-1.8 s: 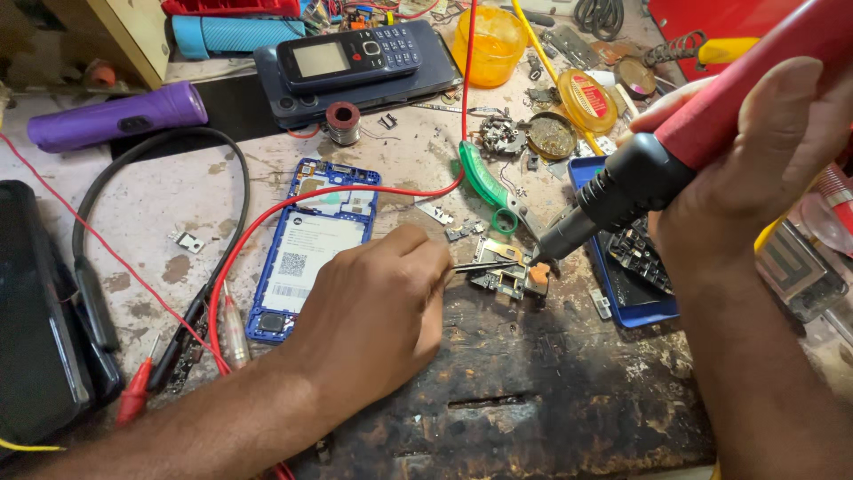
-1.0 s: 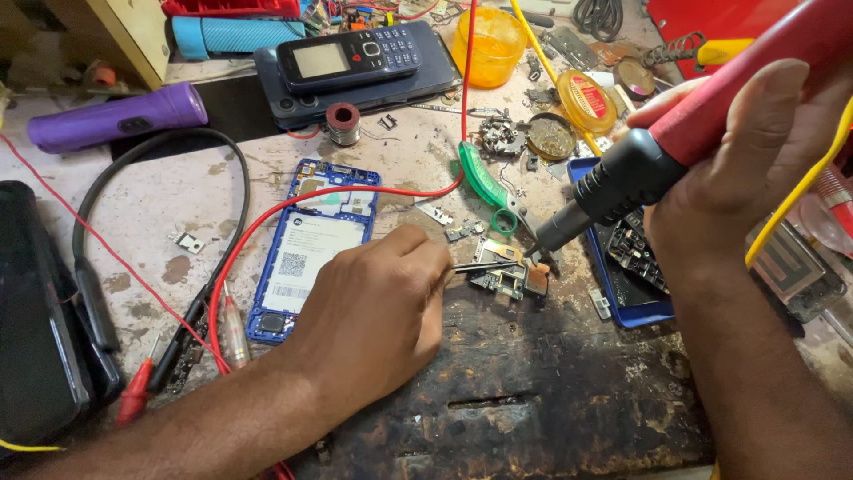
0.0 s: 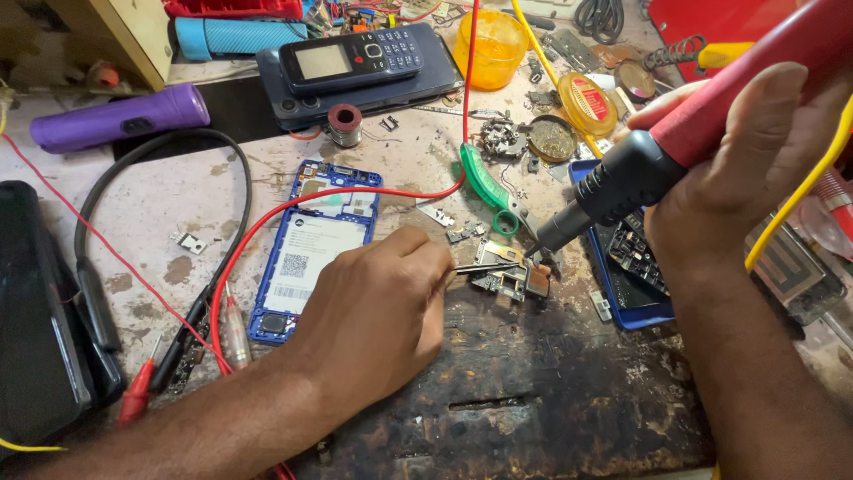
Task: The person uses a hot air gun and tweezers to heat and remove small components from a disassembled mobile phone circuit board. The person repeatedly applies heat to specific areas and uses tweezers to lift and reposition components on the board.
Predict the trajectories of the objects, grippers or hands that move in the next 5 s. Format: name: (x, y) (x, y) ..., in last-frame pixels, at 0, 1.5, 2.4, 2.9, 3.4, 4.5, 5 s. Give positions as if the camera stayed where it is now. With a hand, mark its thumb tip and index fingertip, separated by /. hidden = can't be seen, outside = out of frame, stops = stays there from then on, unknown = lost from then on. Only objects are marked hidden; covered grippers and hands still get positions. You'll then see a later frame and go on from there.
red and black hot air gun: (681, 139) (679, 135) (656, 132) (676, 132) (682, 136) stops
left hand: (437, 284)/(435, 281) (442, 283)/(438, 281) (447, 284)/(435, 284) (441, 283)/(431, 279) (444, 282)/(433, 278) (448, 282)/(432, 246) (446, 282)/(431, 242)
right hand: (773, 111)/(780, 40) (771, 117)/(772, 59) (737, 120)/(788, 47) (774, 111)/(798, 42) (766, 110)/(800, 34) (768, 105)/(793, 38) (771, 106)/(787, 39)

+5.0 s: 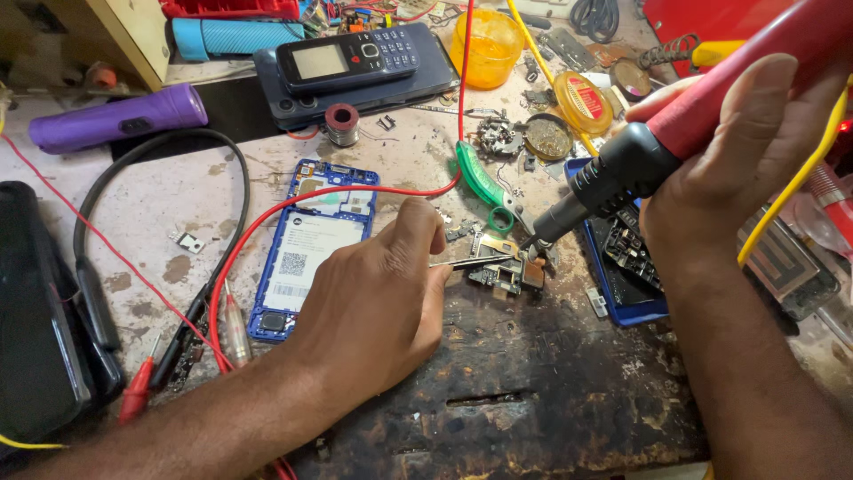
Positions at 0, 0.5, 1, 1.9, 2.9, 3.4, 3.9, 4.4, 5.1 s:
red and black hot air gun: (676, 131) (678, 132) (678, 137) (677, 143) (671, 142) (661, 140) (660, 139) (678, 140) (676, 130)
right hand: (758, 102)/(774, 36) (767, 104)/(783, 41) (762, 107)/(776, 30) (767, 101)/(766, 43) (757, 107)/(760, 40) (755, 106)/(765, 33) (757, 107)/(746, 51) (767, 102)/(766, 38) (761, 106)/(779, 41)

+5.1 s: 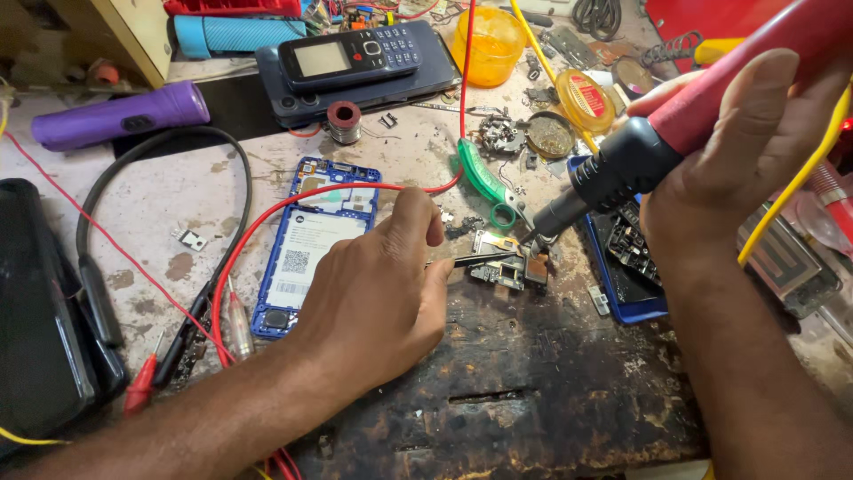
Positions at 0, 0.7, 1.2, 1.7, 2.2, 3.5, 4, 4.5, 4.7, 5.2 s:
right hand: (759, 101)/(777, 37) (755, 95)/(790, 28) (751, 98)/(786, 33) (754, 93)/(781, 27) (755, 93)/(780, 31) (769, 86)/(773, 31) (776, 83)/(770, 41) (770, 87)/(778, 31) stops

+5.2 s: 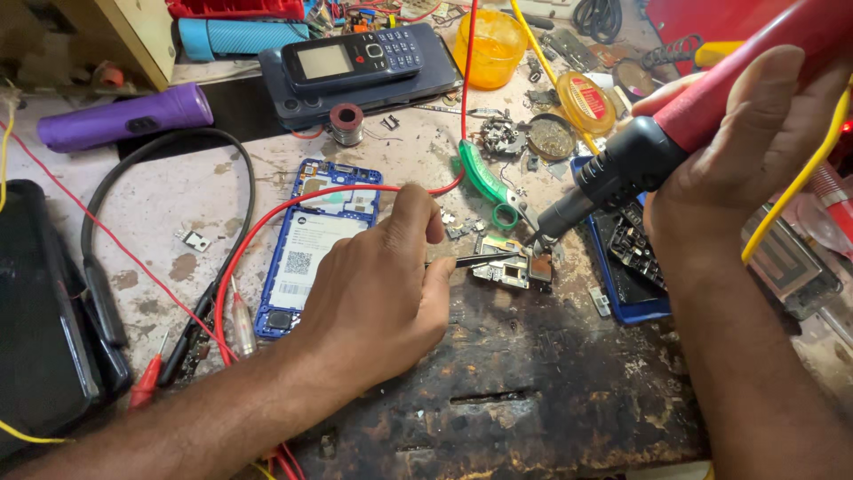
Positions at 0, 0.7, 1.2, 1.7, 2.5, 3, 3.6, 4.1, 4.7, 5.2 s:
red and black hot air gun: (681, 125) (679, 123) (674, 123) (663, 120) (690, 129) (686, 135) (671, 132) (685, 133) (668, 135) (690, 125)
right hand: (769, 92)/(788, 33) (769, 87)/(784, 32) (759, 92)/(791, 34) (749, 100)/(800, 34) (785, 90)/(762, 60) (782, 95)/(749, 64) (766, 98)/(739, 61) (783, 99)/(728, 93) (761, 103)/(725, 77) (786, 88)/(731, 82)

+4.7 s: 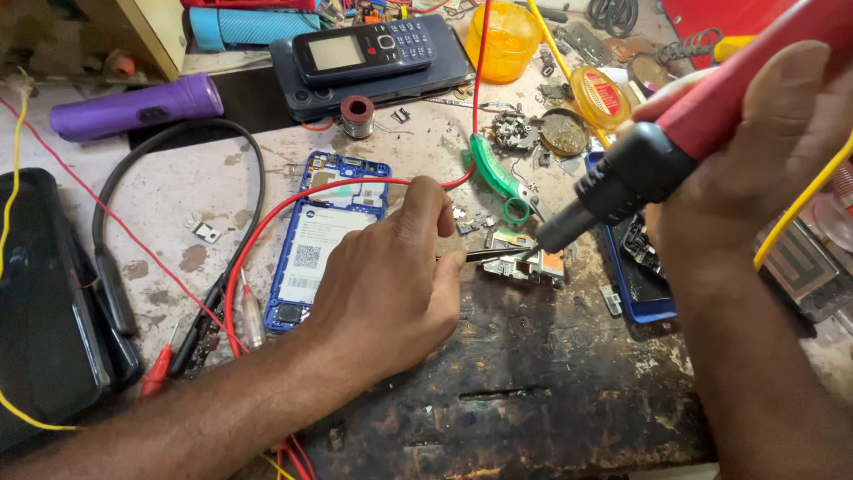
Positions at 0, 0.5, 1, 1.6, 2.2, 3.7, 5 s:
red and black hot air gun: (688, 132) (710, 122) (688, 115) (682, 115) (665, 112) (725, 122) (728, 120)
right hand: (788, 99)/(748, 73) (814, 84)/(753, 78) (779, 85)/(794, 29) (773, 91)/(813, 23) (753, 89)/(795, 26) (826, 96)/(740, 117) (825, 100)/(733, 112)

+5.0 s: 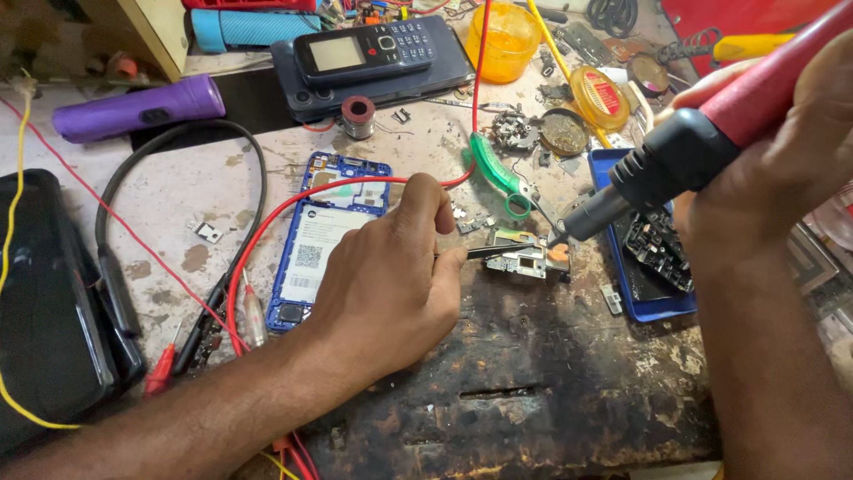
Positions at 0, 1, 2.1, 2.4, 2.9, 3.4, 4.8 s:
red and black hot air gun: (729, 119) (714, 113) (735, 121) (721, 123) (728, 122) (716, 121) (709, 119)
right hand: (826, 99)/(733, 110) (813, 82)/(757, 77) (820, 108)/(728, 122) (806, 108)/(721, 119) (798, 106)/(725, 112) (776, 106)/(714, 108) (744, 116)/(714, 101)

